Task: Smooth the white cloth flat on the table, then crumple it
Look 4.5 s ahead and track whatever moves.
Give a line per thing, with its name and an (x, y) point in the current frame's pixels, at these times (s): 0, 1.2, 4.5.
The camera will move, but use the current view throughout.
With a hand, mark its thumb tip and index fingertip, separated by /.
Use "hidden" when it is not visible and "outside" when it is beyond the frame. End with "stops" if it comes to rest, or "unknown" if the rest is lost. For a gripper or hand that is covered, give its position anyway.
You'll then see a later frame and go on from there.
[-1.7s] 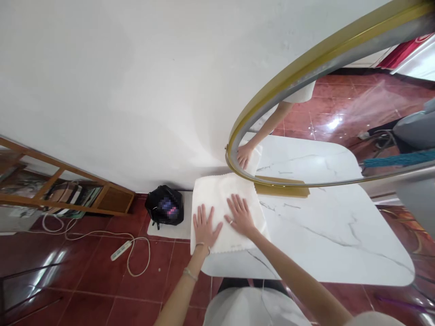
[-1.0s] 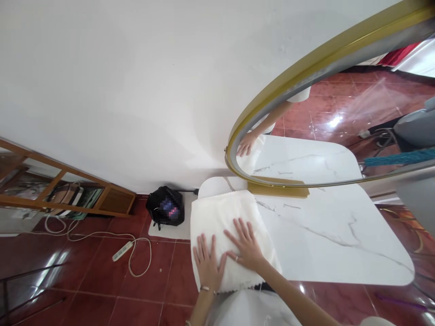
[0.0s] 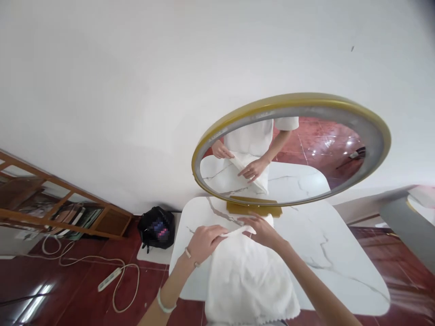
white cloth: (248, 274) (237, 179) (359, 151)
left hand: (224, 234)/(230, 236) (199, 170)/(193, 164) (384, 140)/(399, 119)
right hand: (244, 231)/(239, 220) (265, 185)/(261, 191) (336, 159)/(348, 141)

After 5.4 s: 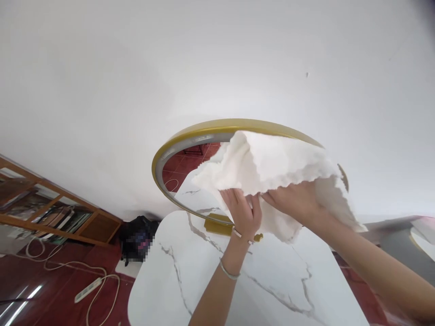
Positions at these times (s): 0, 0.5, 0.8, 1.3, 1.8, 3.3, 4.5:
white cloth: (275, 170) (245, 233) (245, 235) (231, 241) (245, 278) (255, 312) (251, 310)
left hand: (251, 196)/(251, 199) (233, 236)/(235, 241) (226, 235)/(219, 229) (217, 254)/(212, 242) (203, 282)/(209, 280) (206, 290)/(211, 290) (214, 295)/(218, 299)

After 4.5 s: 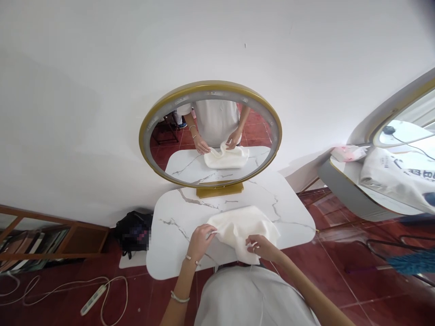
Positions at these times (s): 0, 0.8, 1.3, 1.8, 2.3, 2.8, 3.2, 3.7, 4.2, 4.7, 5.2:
white cloth: (241, 229) (296, 237) (272, 211) (269, 218) (272, 221) (272, 219) (270, 214) (287, 206) (265, 211) (265, 199) (269, 209)
left hand: (215, 231)/(218, 233) (218, 223)/(216, 225) (244, 209)/(244, 205) (242, 214)/(241, 210) (243, 193)/(240, 194) (253, 201)/(264, 201) (239, 204)/(246, 200) (244, 189)/(240, 195) (253, 197)/(248, 188) (252, 183)/(245, 178) (254, 194)/(248, 184)
right hand: (249, 249)/(247, 248) (354, 216)/(357, 210) (294, 204)/(294, 200) (298, 220)/(298, 219) (264, 196)/(259, 184) (271, 204)/(267, 201) (295, 201)/(294, 204) (323, 180)/(317, 180) (273, 197)/(272, 188) (255, 182)/(255, 174) (273, 198)/(273, 187)

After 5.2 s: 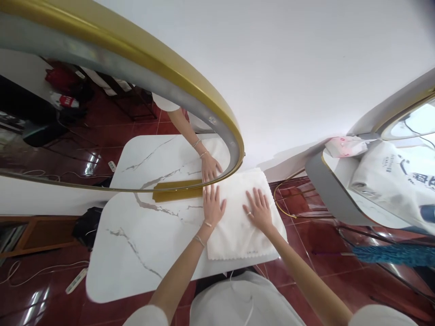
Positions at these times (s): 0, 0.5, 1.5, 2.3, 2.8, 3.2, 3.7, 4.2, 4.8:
white cloth: (239, 217) (240, 199) (244, 205) (227, 231) (180, 235) (205, 231) (182, 242) (176, 246) (160, 241)
left hand: (224, 198)/(218, 186) (231, 174)/(230, 166) (245, 232)/(242, 213) (211, 207)/(203, 193) (166, 214)/(159, 202) (217, 265)/(214, 241) (188, 280)/(192, 257) (182, 285)/(186, 261) (145, 218)/(141, 206)
right hand: (245, 204)/(247, 190) (238, 175)/(240, 164) (252, 206)/(252, 194) (230, 212)/(232, 197) (183, 216)/(186, 199) (209, 216)/(211, 200) (189, 230)/(186, 224) (188, 253)/(180, 241) (164, 220)/(161, 206)

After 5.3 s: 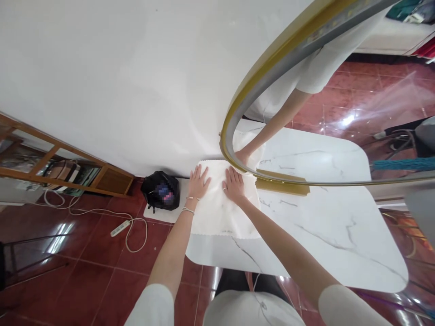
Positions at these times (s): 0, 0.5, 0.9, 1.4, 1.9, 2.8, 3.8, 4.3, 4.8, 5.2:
white cloth: (223, 201) (217, 220) (236, 228) (275, 228) (215, 224) (293, 238) (346, 290) outside (431, 137) outside
left hand: (210, 178)/(208, 168) (198, 212)/(197, 199) (221, 234)/(218, 218) (258, 229)/(257, 212) (199, 230)/(195, 216) (258, 203)/(261, 200) (397, 269)/(369, 259) unknown
right hand: (225, 182)/(227, 171) (204, 235)/(201, 217) (224, 239)/(227, 218) (261, 232)/(275, 215) (206, 232)/(210, 211) (285, 234)/(296, 219) (392, 257)/(372, 250) unknown

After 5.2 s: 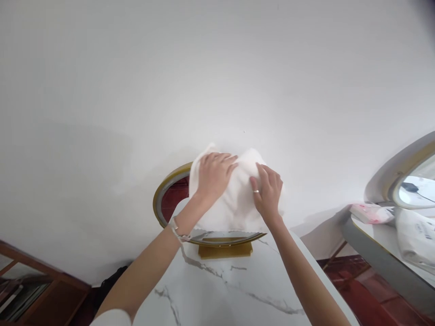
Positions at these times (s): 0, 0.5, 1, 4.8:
white cloth: (235, 192) (239, 190) (252, 196) (240, 229)
left hand: (238, 165)/(238, 159) (271, 183)/(270, 178) (276, 183)/(275, 185) (243, 238)/(243, 236)
right hand: (253, 179)/(256, 165) (271, 189)/(274, 180) (279, 190)/(279, 187) unknown

